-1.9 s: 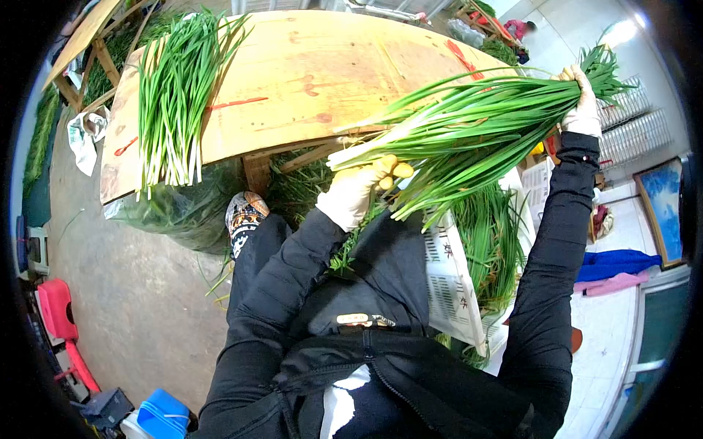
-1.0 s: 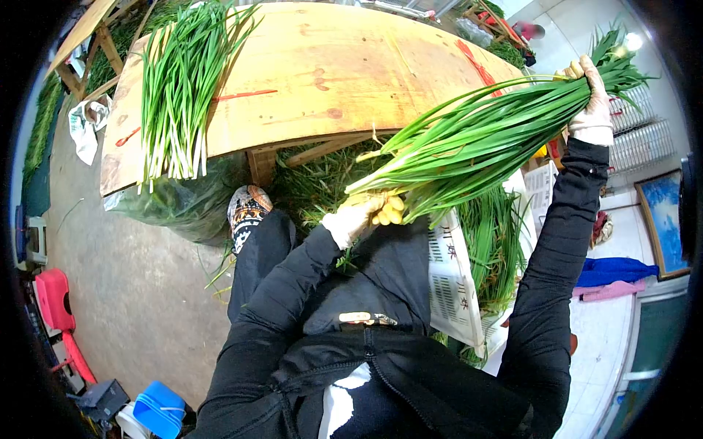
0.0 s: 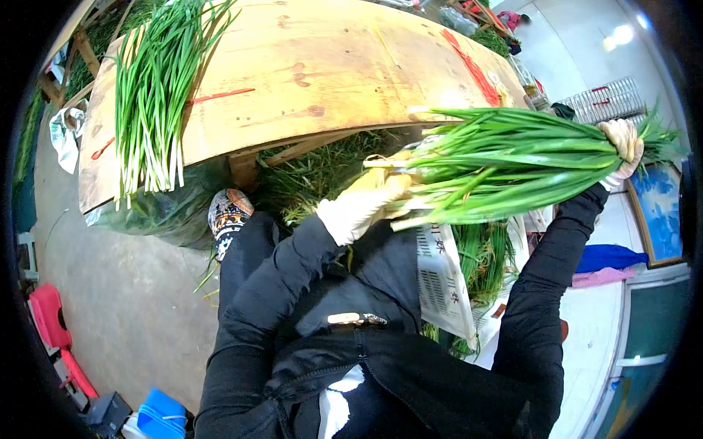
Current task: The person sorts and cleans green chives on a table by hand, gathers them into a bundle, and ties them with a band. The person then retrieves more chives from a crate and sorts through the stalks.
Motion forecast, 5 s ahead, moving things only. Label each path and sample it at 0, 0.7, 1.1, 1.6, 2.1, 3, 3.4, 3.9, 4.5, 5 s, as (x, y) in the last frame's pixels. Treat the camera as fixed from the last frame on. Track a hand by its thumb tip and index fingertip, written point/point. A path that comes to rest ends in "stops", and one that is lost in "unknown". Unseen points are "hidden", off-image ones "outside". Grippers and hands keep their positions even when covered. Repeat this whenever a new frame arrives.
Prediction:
bunch of green chives: (522, 159) (522, 212) (524, 216) (521, 220) (525, 213) (522, 215) (536, 206) (527, 200) (512, 168) (264, 94)
left hand: (401, 183)/(411, 162) (426, 229)/(429, 211) (427, 248)/(439, 221) (415, 234)/(418, 229) (318, 228)/(323, 220) (390, 193)/(399, 202) (315, 208)/(310, 198) (385, 191)/(381, 185) (538, 89)/(503, 31) (86, 18)/outside
right hand: (639, 146)/(633, 154) (648, 212)/(638, 218) (646, 216)/(636, 220) (648, 216)/(637, 223) (651, 216)/(640, 223) (645, 198)/(637, 205) (657, 195)/(651, 203) (644, 155)/(639, 165) (594, 77)/(576, 12) (398, 242)/(401, 210)

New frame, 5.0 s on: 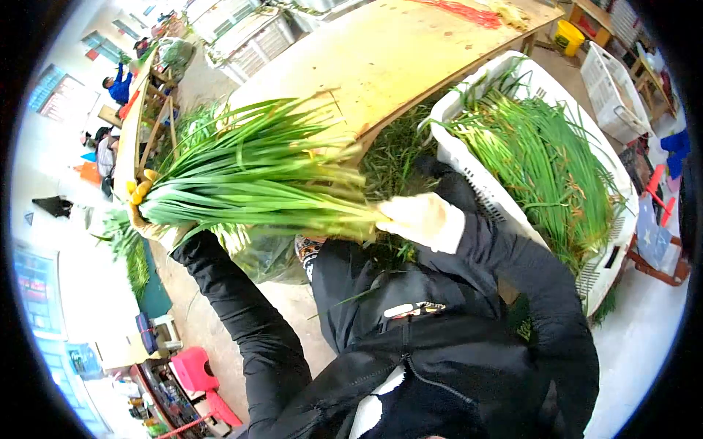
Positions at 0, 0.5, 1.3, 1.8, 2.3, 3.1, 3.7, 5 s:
bunch of green chives: (247, 176) (235, 186) (216, 216) (234, 220) (237, 231) (227, 244) (234, 230) (226, 217)
left hand: (132, 207)/(136, 187) (139, 208)/(144, 196) (115, 236)/(113, 208) (131, 233)/(123, 202) (131, 244)/(122, 214) (127, 256)/(124, 236) (125, 244)/(122, 221) (124, 247)/(118, 226)
right hand: (389, 232)/(375, 204) (371, 221)/(359, 189) (440, 139)/(420, 140) (308, 181)/(310, 180) (336, 163)/(321, 148) (404, 199)/(391, 176) (315, 220)/(302, 191) (322, 254)/(306, 232)

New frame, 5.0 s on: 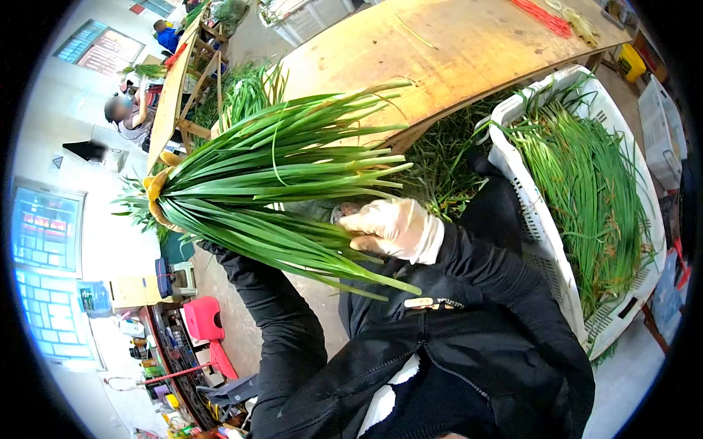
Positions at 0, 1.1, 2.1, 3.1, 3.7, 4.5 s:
bunch of green chives: (264, 189) (246, 210) (254, 185) (316, 108) (350, 105) (304, 112)
thin yellowed chive leaf: (415, 33) (415, 33) (418, 171) hidden hidden hidden
left hand: (151, 209)/(147, 188) (141, 207)/(134, 191) (151, 176)/(152, 161) (225, 45)/(231, 50) (291, 25)/(298, 21) (185, 84)/(193, 72)
right hand: (359, 245)/(346, 219) (457, 60)/(459, 59) (429, 167)/(409, 153) (418, 176)/(428, 66) (472, 123)/(479, 79) (454, 198)/(446, 191)

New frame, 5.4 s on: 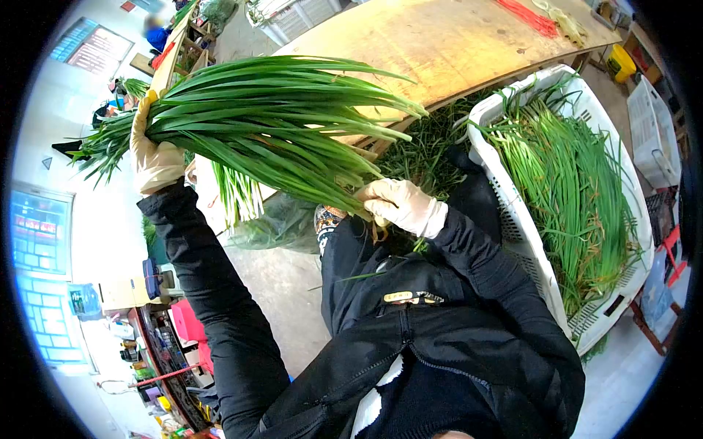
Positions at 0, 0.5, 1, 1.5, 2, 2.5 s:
bunch of green chives: (253, 123) (221, 140) (220, 128) (202, 136) (218, 130) (217, 160)
left hand: (165, 118)/(153, 96) (132, 128)/(130, 111) (119, 136)/(109, 119) (119, 144)/(106, 126) (140, 129)/(127, 106) (126, 174)/(116, 147)
right hand: (368, 207)/(361, 199) (458, 209)/(460, 209) (350, 195)/(341, 179) (440, 203)/(440, 188) (323, 191)/(321, 188) (433, 187)/(413, 153)

